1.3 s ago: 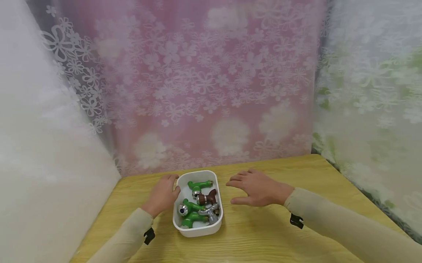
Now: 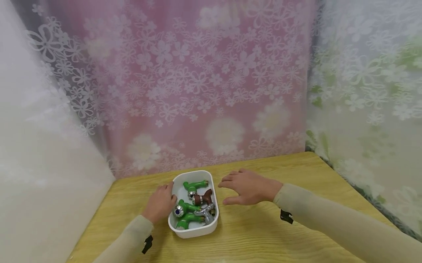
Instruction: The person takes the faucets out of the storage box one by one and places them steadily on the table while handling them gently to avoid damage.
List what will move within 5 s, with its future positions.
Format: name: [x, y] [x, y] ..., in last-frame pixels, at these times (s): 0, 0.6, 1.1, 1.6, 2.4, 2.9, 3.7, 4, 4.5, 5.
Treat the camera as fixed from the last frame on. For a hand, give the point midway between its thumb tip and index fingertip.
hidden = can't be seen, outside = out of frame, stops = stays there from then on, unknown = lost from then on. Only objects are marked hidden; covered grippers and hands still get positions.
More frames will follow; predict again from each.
chrome faucet: [206, 213] [206, 213] [206, 213] [206, 213] [205, 212] [205, 213] [208, 205] [211, 202] [219, 194] [226, 191]
right hand: [225, 193] [222, 195] [212, 196] [205, 205] [205, 211] [209, 214] [210, 202] [216, 198] [224, 191] [233, 187]

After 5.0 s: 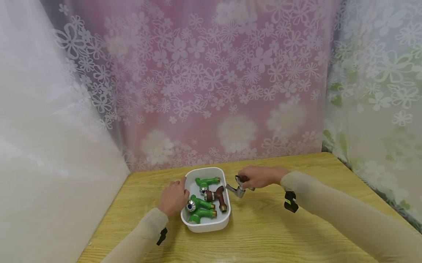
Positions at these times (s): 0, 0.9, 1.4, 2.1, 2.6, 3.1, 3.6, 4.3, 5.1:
right hand: [246, 186] [250, 184] [247, 187] [239, 190] [238, 190] [238, 194] [240, 191] [242, 190] [237, 190]

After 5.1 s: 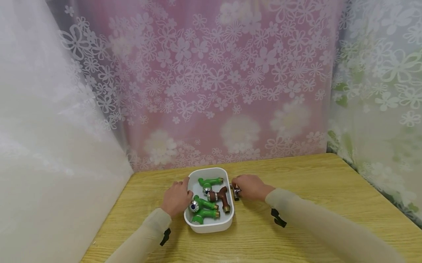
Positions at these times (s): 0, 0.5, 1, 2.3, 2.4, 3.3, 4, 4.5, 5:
chrome faucet: [237, 191] [236, 191] [236, 191] [236, 182] stops
green faucet with chrome knob: [201, 203] [201, 203] [201, 203] [201, 203] [200, 203] [200, 206] [207, 200] [209, 194] [218, 184]
right hand: [241, 191] [240, 190] [240, 188] [204, 205] [204, 204] [203, 210] [207, 203] [211, 195] [221, 181]

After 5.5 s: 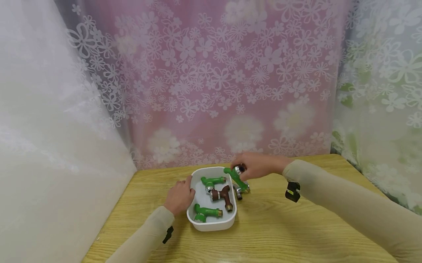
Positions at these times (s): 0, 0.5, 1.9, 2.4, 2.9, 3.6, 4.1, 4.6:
green faucet with chrome knob: [236, 178] [250, 177] [260, 185] [262, 184] [267, 185] [266, 187] stops
right hand: [240, 174] [254, 174] [266, 180] [267, 178] [267, 180] [261, 181] [259, 184] [258, 186]

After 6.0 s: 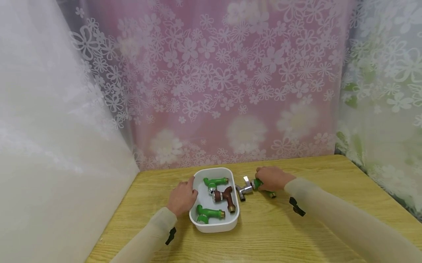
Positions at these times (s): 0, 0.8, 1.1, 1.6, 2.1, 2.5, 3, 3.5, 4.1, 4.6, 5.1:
green faucet with chrome knob: [261, 186] [268, 195] [268, 195] [268, 195] [258, 187] [259, 187] [258, 188] [264, 185] stops
right hand: [263, 186] [249, 188] [250, 190] [249, 189] [256, 185] [258, 185] [258, 184] [247, 181] [228, 188] [221, 193] [219, 199]

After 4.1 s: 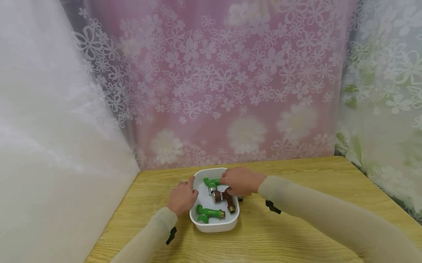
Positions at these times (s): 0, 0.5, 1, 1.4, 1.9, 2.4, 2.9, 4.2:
brown faucet with chrome knob: [225, 197] [225, 197] [225, 200] [225, 200] [226, 201] [224, 201] [226, 200] [239, 186]
right hand: [229, 188] [221, 193] [219, 199] [219, 200] [219, 201] [217, 197] [217, 195] [244, 179]

